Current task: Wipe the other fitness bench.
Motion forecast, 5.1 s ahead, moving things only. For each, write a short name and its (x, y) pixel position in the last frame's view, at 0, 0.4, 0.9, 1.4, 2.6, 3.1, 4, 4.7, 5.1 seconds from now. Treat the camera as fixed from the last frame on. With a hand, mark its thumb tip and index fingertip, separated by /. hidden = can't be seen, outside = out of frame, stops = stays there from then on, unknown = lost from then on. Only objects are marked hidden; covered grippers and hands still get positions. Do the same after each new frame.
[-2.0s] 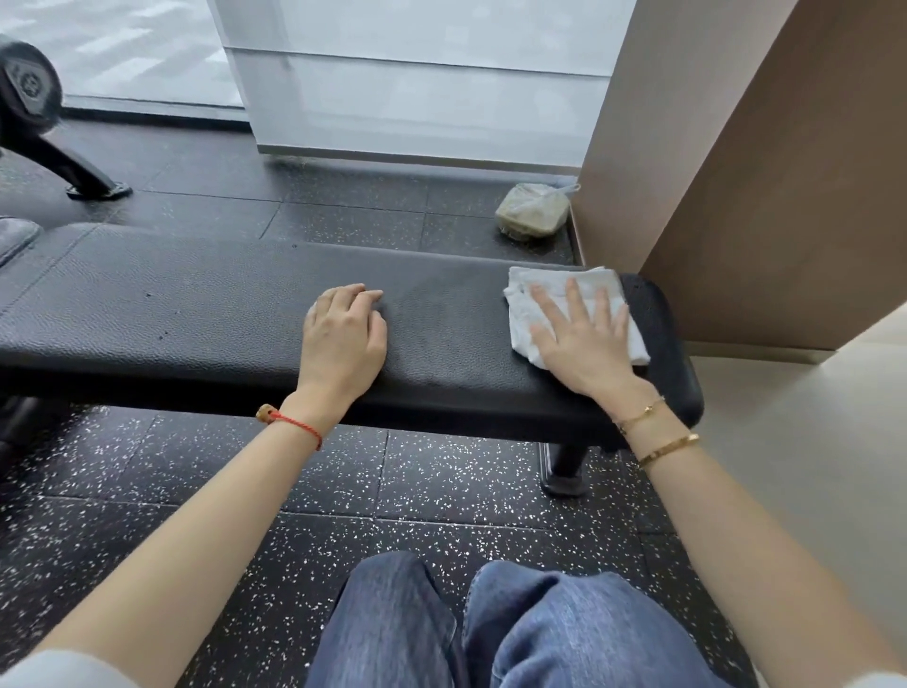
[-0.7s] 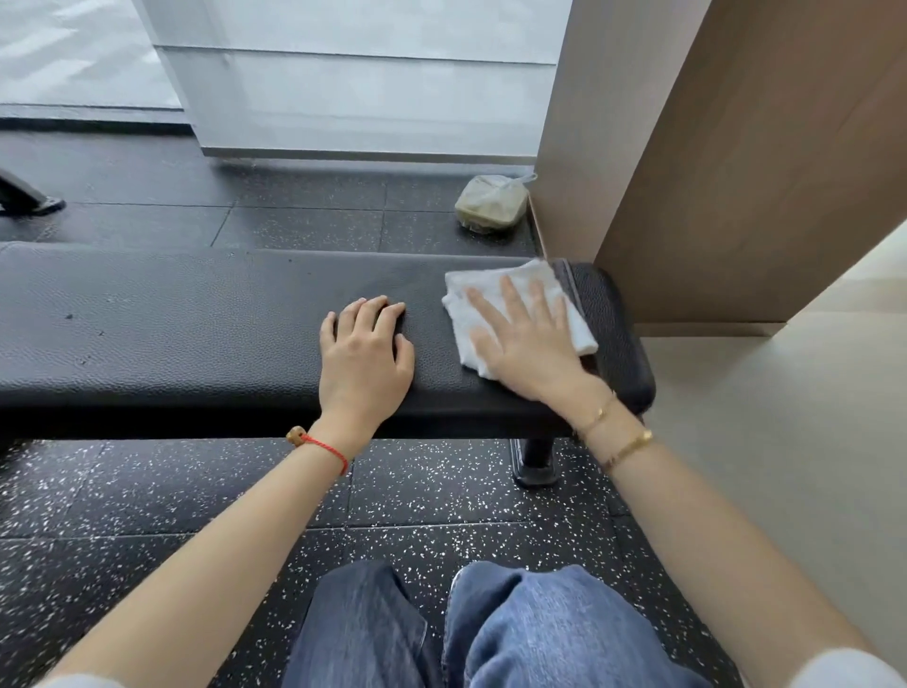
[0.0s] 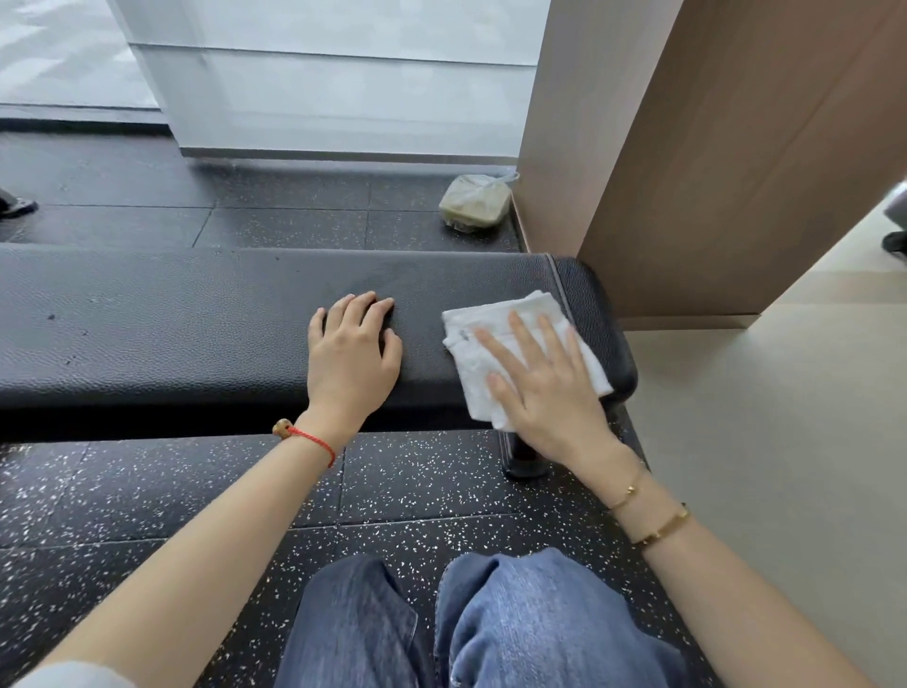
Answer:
folded white cloth: (520, 356) (504, 304) (560, 278) (571, 311) (514, 327) (504, 350) (349, 256) (338, 323) (420, 306)
left hand: (385, 330)/(383, 304) (386, 331)/(383, 304) (387, 332)/(384, 304) (387, 331)/(383, 304) (386, 330)/(384, 304) (389, 332)/(386, 304) (246, 310)/(242, 286) stops
right hand: (493, 372)/(483, 331) (468, 317)/(463, 278) (529, 282)/(528, 253) (548, 321)/(540, 282) (485, 340)/(473, 300) (465, 363)/(458, 317) (314, 269)/(304, 239) (302, 348)/(291, 301) (383, 324)/(378, 280)

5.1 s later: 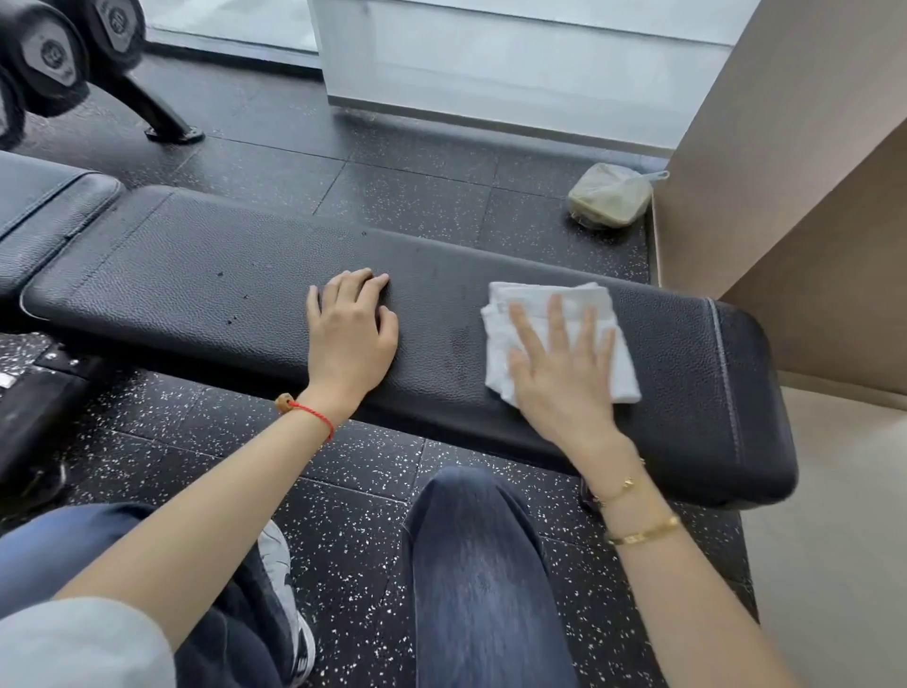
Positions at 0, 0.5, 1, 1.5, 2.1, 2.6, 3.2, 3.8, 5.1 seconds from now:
folded white cloth: (557, 340) (568, 353) (508, 350) (420, 309) (308, 279) (272, 267) (278, 235) (286, 252) (331, 284)
left hand: (381, 307)/(378, 277) (380, 306)/(380, 277) (374, 308)/(384, 280) (318, 304)/(328, 269) (176, 279)/(191, 257) (176, 281)/(190, 254) (177, 282)/(189, 251) (187, 279)/(189, 252) (244, 282)/(248, 260)
right hand: (514, 351)/(518, 302) (532, 363)/(530, 315) (477, 367)/(466, 319) (380, 324)/(374, 282) (265, 290)/(267, 253) (225, 278)/(234, 237) (232, 245)/(239, 210) (238, 263)/(246, 225) (288, 297)/(293, 255)

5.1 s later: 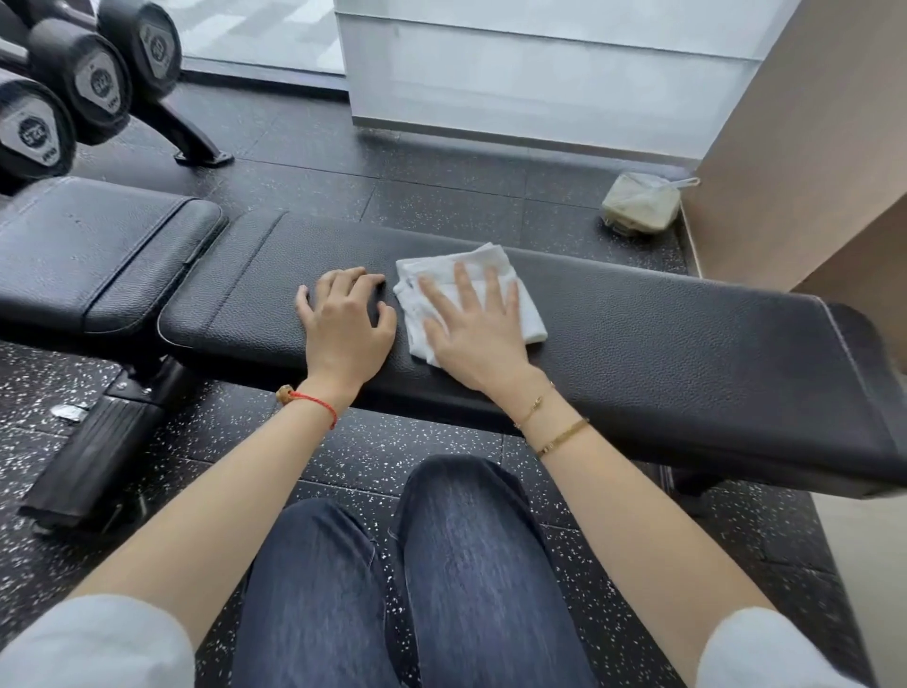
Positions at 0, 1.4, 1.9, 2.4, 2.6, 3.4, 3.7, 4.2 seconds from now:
folded white cloth: (466, 301) (568, 301) (621, 339) (662, 366) (684, 335) (515, 284) (430, 272) (337, 247)
left hand: (381, 303)/(378, 280) (383, 303)/(379, 279) (400, 310)/(401, 283) (443, 319)/(447, 296) (443, 319)/(446, 296) (438, 318)/(440, 295) (352, 310)/(353, 288) (214, 299)/(202, 270)
right hand: (428, 315)/(425, 274) (533, 306)/(533, 269) (584, 342)/(587, 301) (626, 366)/(627, 323) (641, 327)/(652, 293) (480, 295)/(470, 258) (398, 290)/(381, 254) (302, 263)/(288, 233)

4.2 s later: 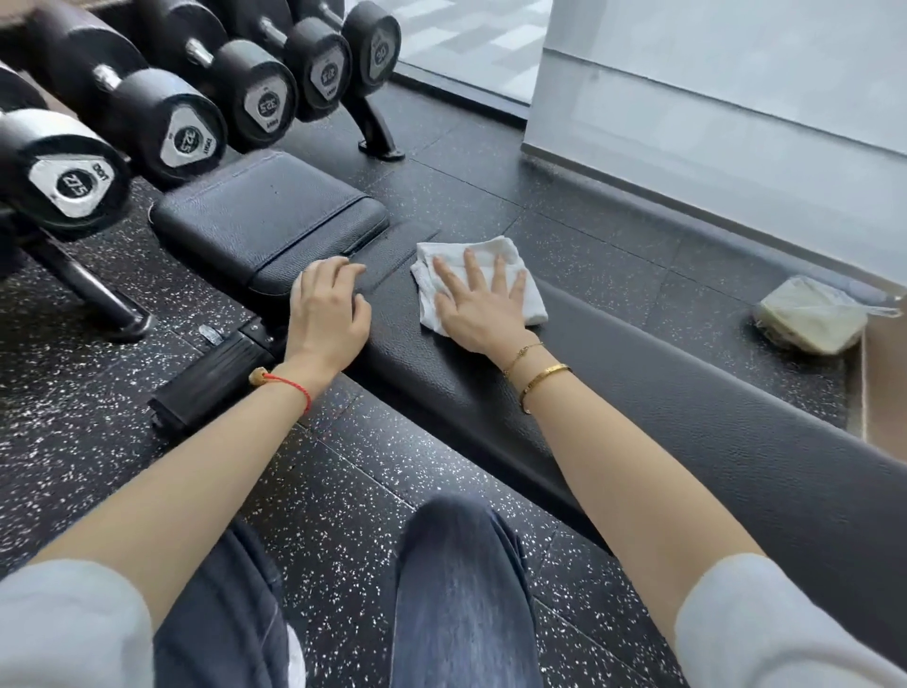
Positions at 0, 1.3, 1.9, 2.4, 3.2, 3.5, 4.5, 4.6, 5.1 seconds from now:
folded white cloth: (476, 284) (387, 253) (390, 243) (362, 233) (269, 207) (306, 183) (249, 208) (281, 197) (281, 187)
left hand: (356, 298)/(355, 270) (272, 249)/(285, 233) (274, 248)/(286, 231) (235, 237)/(236, 208) (191, 211)/(186, 182) (192, 216)/(189, 187) (178, 216)/(167, 185) (178, 216)/(169, 186) (191, 212)/(183, 178)
right hand: (440, 290)/(437, 257) (353, 256)/(359, 229) (357, 248)/(354, 220) (331, 242)/(321, 212) (234, 223)/(223, 194) (275, 188)/(270, 162) (221, 224)/(208, 196) (255, 208)/(246, 181) (256, 197)/(246, 173)

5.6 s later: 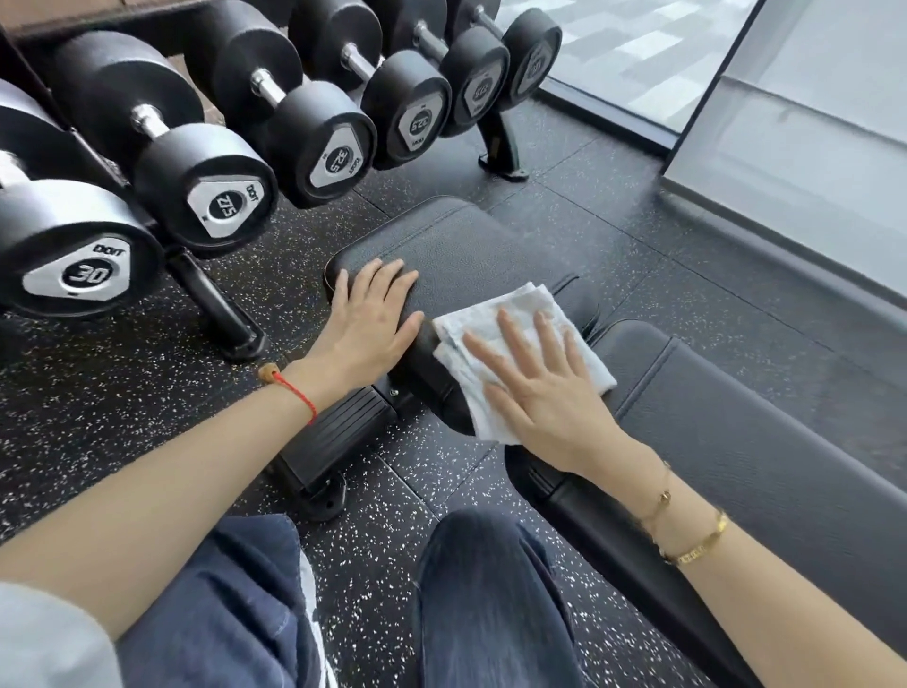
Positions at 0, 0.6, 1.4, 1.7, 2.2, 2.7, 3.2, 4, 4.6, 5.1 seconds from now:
folded white cloth: (517, 360) (578, 361) (533, 304) (521, 313) (483, 298) (445, 242) (442, 281) (555, 297) (549, 304) (503, 256)
left hand: (415, 312)/(409, 269) (460, 327)/(453, 283) (436, 316)/(429, 274) (395, 300)/(386, 261) (365, 289)/(369, 246) (369, 292)/(365, 238) (364, 296)/(361, 244) (421, 305)/(421, 262) (434, 310)/(434, 271) (400, 300)/(397, 262)
right hand: (491, 380)/(473, 332) (553, 372)/(548, 323) (493, 314)/(487, 273) (494, 322)/(482, 283) (457, 311)/(443, 272) (416, 251)/(403, 220) (412, 296)/(393, 260) (525, 301)/(516, 265) (515, 312)/(508, 271) (475, 257)/(468, 224)

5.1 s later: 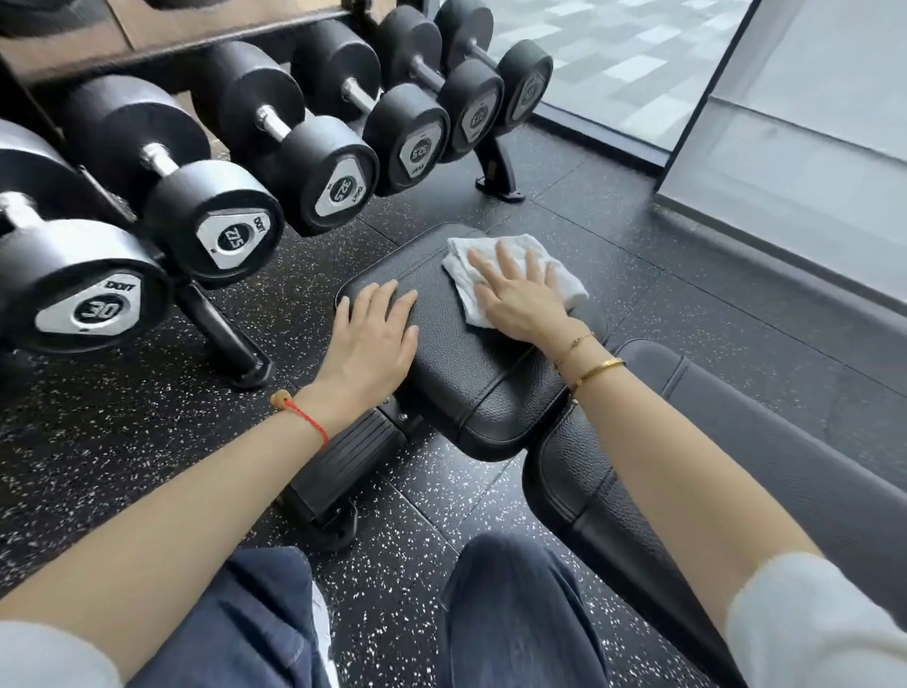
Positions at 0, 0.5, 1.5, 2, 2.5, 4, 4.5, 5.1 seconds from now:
folded white cloth: (510, 279) (479, 259) (526, 318) (549, 405) (619, 385) (774, 544) (835, 597) (851, 590)
left hand: (411, 327)/(407, 289) (387, 321)/(379, 300) (401, 322)/(394, 286) (470, 336)/(470, 298) (539, 388)/(532, 339) (666, 446)/(673, 401) (671, 467)/(679, 430) (672, 475)/(679, 430)
right hand: (482, 281)/(474, 250) (455, 266)/(444, 236) (503, 330)/(489, 291) (518, 433)/(497, 378) (579, 401)/(572, 348) (725, 542)/(734, 481) (783, 591)/(788, 526) (786, 571)/(805, 515)

